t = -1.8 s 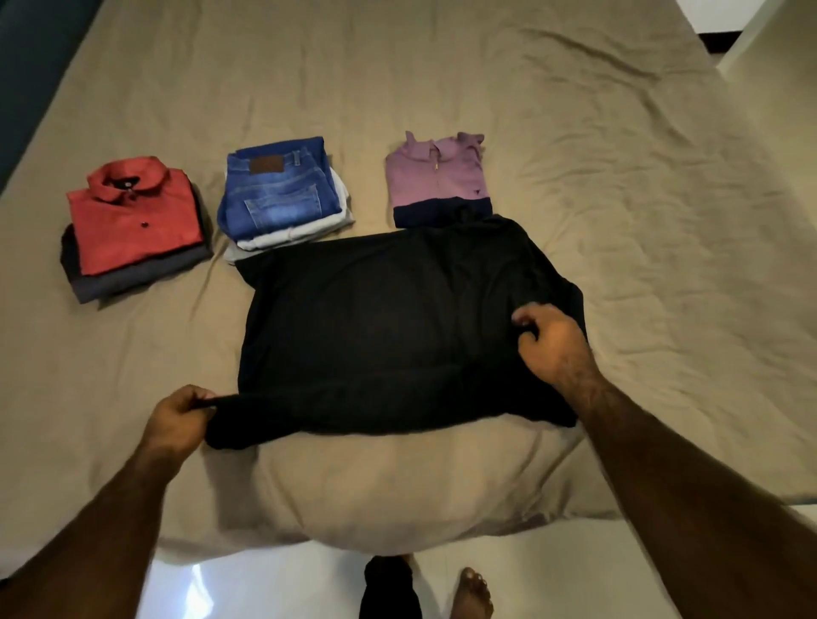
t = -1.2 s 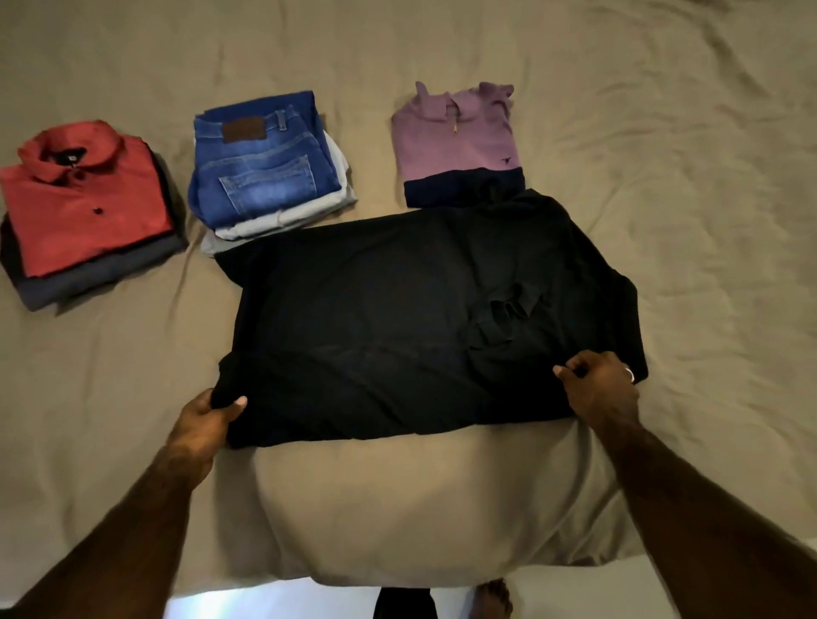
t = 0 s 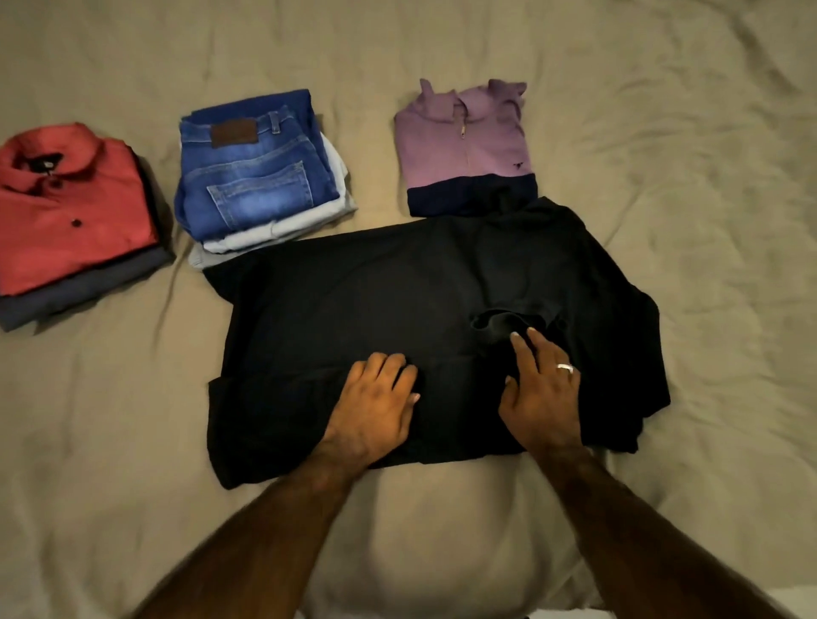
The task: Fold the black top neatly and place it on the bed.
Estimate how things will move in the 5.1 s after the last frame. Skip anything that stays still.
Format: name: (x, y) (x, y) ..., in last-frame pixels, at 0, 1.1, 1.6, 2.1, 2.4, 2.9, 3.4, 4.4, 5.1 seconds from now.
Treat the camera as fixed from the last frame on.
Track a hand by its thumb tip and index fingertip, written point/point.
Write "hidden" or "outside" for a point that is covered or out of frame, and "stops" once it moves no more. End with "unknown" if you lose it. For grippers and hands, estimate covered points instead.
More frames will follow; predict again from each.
black zip-collar top: (434, 342) (447, 335) (449, 339) (444, 338) (441, 340) (440, 337) (452, 343) (428, 336) (450, 388)
left hand: (415, 395)/(407, 371) (533, 341)/(512, 346) (542, 395)/(517, 397) (515, 403)/(488, 430) (496, 379)/(482, 400) (521, 406)/(504, 360) (384, 320)/(379, 300) (246, 296)/(242, 281) (348, 422)/(344, 396)
right hand: (514, 381)/(518, 347) (591, 365)/(587, 358) (610, 402)/(601, 400) (602, 403)/(617, 403) (582, 371)/(595, 385) (556, 386)/(560, 372) (537, 285)/(536, 278) (554, 232)/(563, 224) (598, 425)/(632, 396)

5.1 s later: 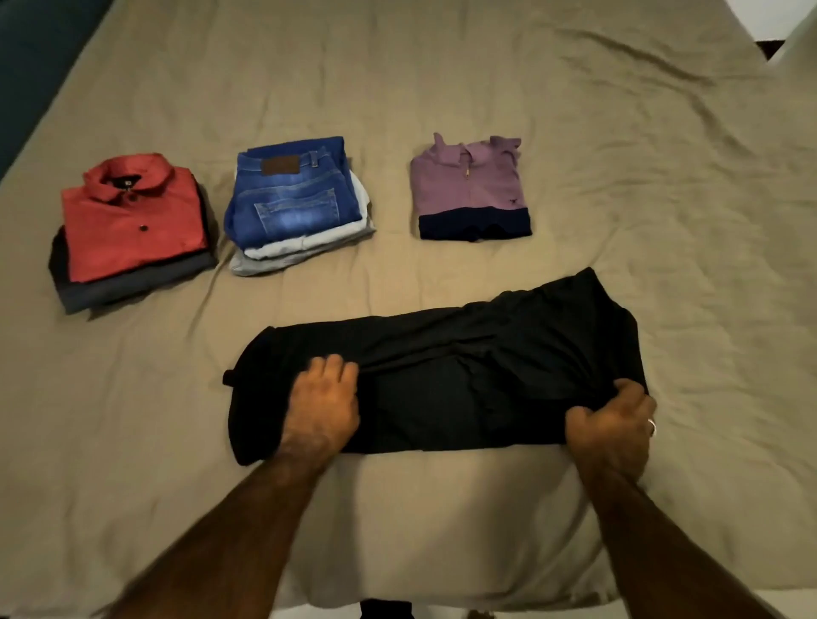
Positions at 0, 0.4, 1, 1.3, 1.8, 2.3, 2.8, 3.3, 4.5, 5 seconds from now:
black zip-collar top: (447, 379) (437, 370) (437, 375) (440, 375) (455, 375) (450, 377) (443, 376) (476, 373) (439, 362) (459, 366)
left hand: (354, 399)/(352, 377) (524, 411)/(536, 369) (545, 435)/(546, 417) (573, 456)/(552, 415) (517, 300)/(516, 312) (501, 283)/(471, 294) (488, 341)/(494, 323) (348, 381)/(347, 365) (274, 359)/(263, 332) (281, 338)/(281, 335)
right hand: (580, 416)/(610, 390) (586, 406)/(588, 394) (580, 393)/(584, 419) (589, 412)/(591, 416) (592, 323)/(597, 305) (547, 314)/(560, 305) (524, 323)/(528, 318) (412, 377)/(406, 349) (345, 338)/(355, 309) (331, 328)/(327, 340)

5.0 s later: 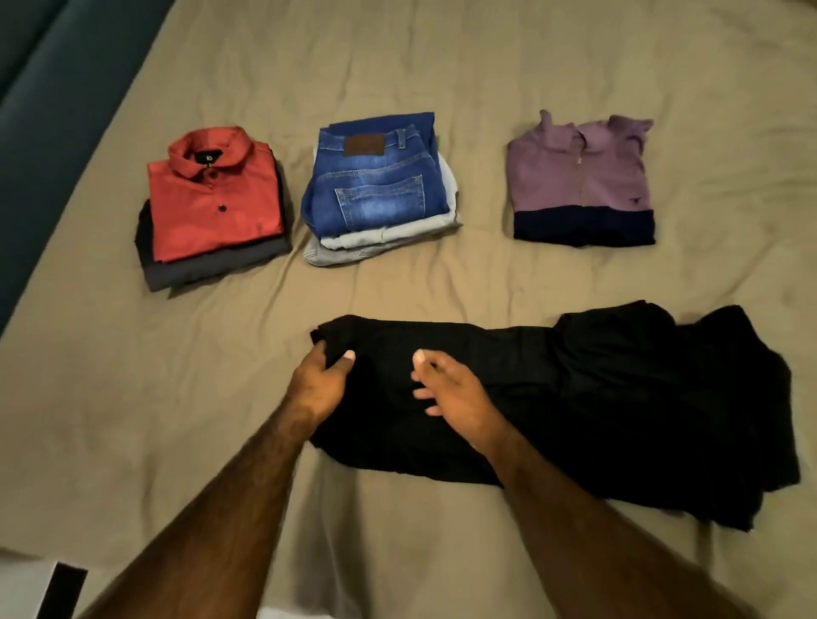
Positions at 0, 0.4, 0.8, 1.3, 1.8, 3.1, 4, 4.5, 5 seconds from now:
black zip-collar top: (562, 408) (671, 461) (671, 440) (670, 412) (745, 414) (718, 413) (674, 408) (709, 398) (708, 94)
left hand: (357, 351)/(356, 344) (472, 331)/(511, 358) (459, 404)/(434, 403) (485, 402)/(505, 390) (653, 390)/(580, 358) (609, 427)/(570, 418) (579, 384)/(567, 419) (613, 336)/(597, 352) (605, 61)/(575, 86)
right hand: (418, 352)/(410, 362) (534, 362)/(509, 366) (584, 404)/(595, 397) (511, 355)/(503, 369) (735, 395)/(735, 374) (791, 414)/(795, 434) (696, 380)/(710, 407) (711, 357)/(684, 361) (742, 67)/(728, 87)

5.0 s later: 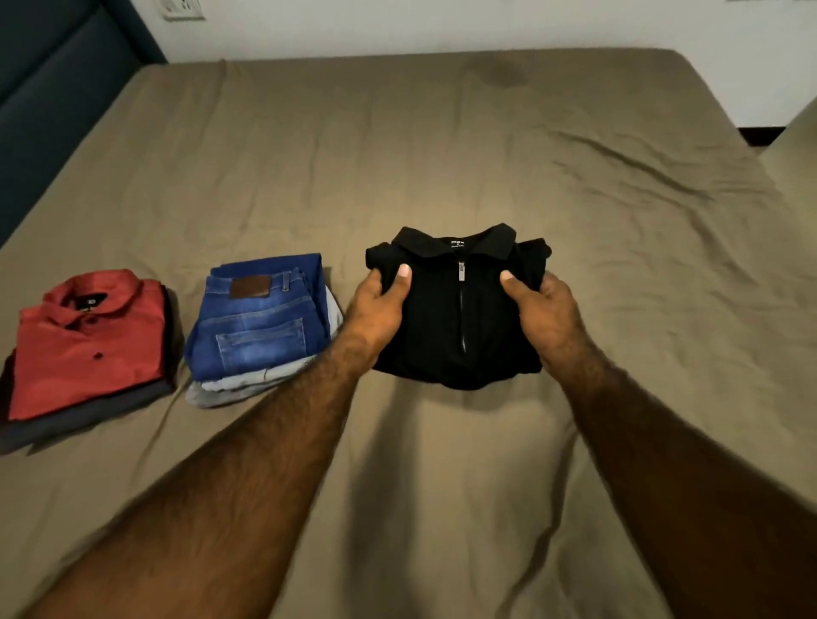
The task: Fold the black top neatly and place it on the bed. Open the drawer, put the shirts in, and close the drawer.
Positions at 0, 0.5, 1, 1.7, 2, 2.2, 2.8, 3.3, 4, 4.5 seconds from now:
left hand: (406, 262)/(398, 268) (445, 309)/(436, 274) (443, 319)/(434, 293) (391, 273)/(364, 208) (83, 357)/outside unknown
right hand: (503, 268)/(507, 273) (462, 313)/(475, 284) (462, 319)/(471, 296) (455, 267)/(480, 226) (302, 273)/(327, 168) outside unknown

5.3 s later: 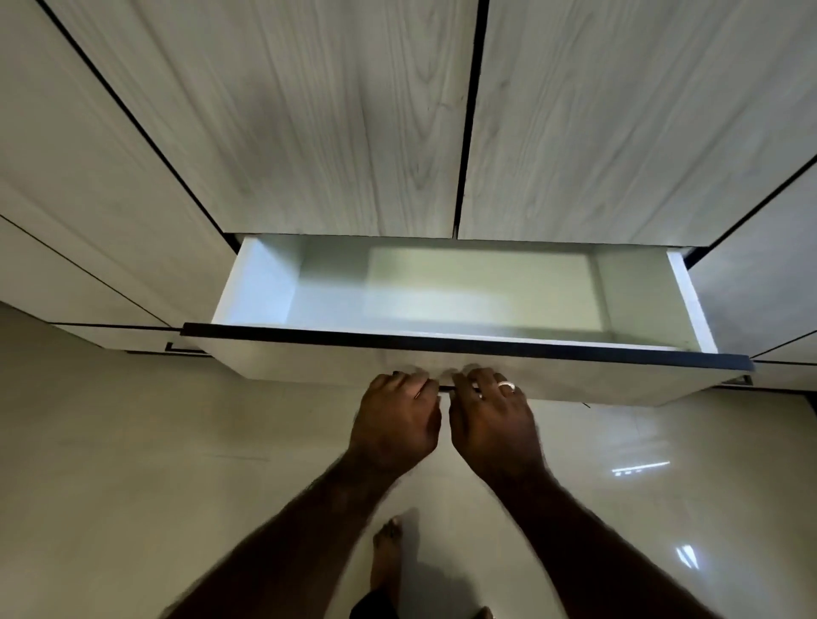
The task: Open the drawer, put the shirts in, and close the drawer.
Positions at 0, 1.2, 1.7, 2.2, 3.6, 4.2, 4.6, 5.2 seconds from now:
wardrobe drawer with black handle: (460, 319) (455, 453) (448, 604) hidden hidden hidden hidden hidden
left hand: (433, 403)/(432, 382) (380, 542)/(379, 537) outside outside/(499, 610) unknown
right hand: (463, 398)/(463, 377) (491, 558)/(478, 526) outside outside unknown

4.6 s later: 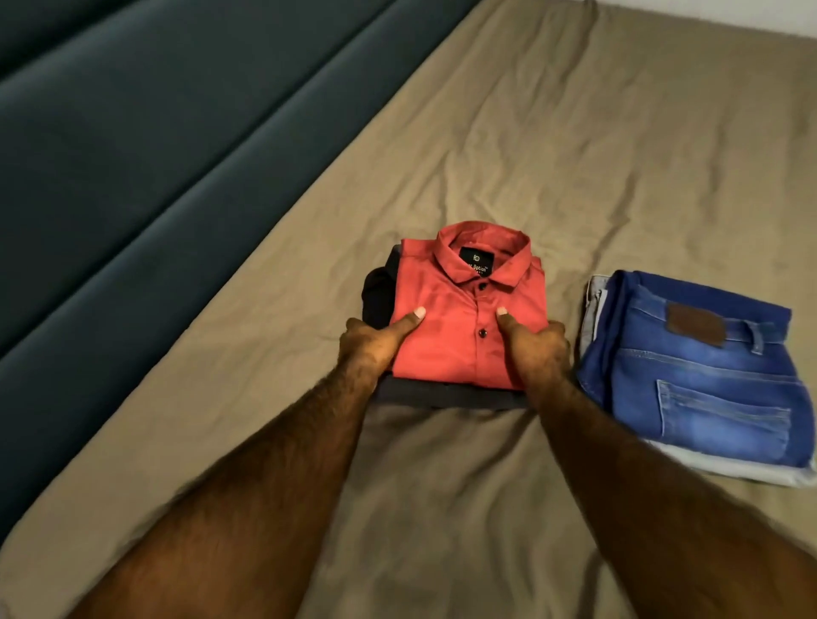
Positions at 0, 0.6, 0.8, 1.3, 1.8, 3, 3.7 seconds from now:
stack of folded red and dark shirts: (460, 319) (452, 326) (447, 319) (498, 417) hidden hidden hidden
left hand: (423, 306)/(365, 328) (422, 337)/(405, 333) (413, 337)/(393, 329) (450, 594)/(365, 458) unknown
right hand: (501, 310)/(542, 329) (478, 327)/(484, 323) (481, 321)/(489, 312) (632, 446)/(614, 381) unknown

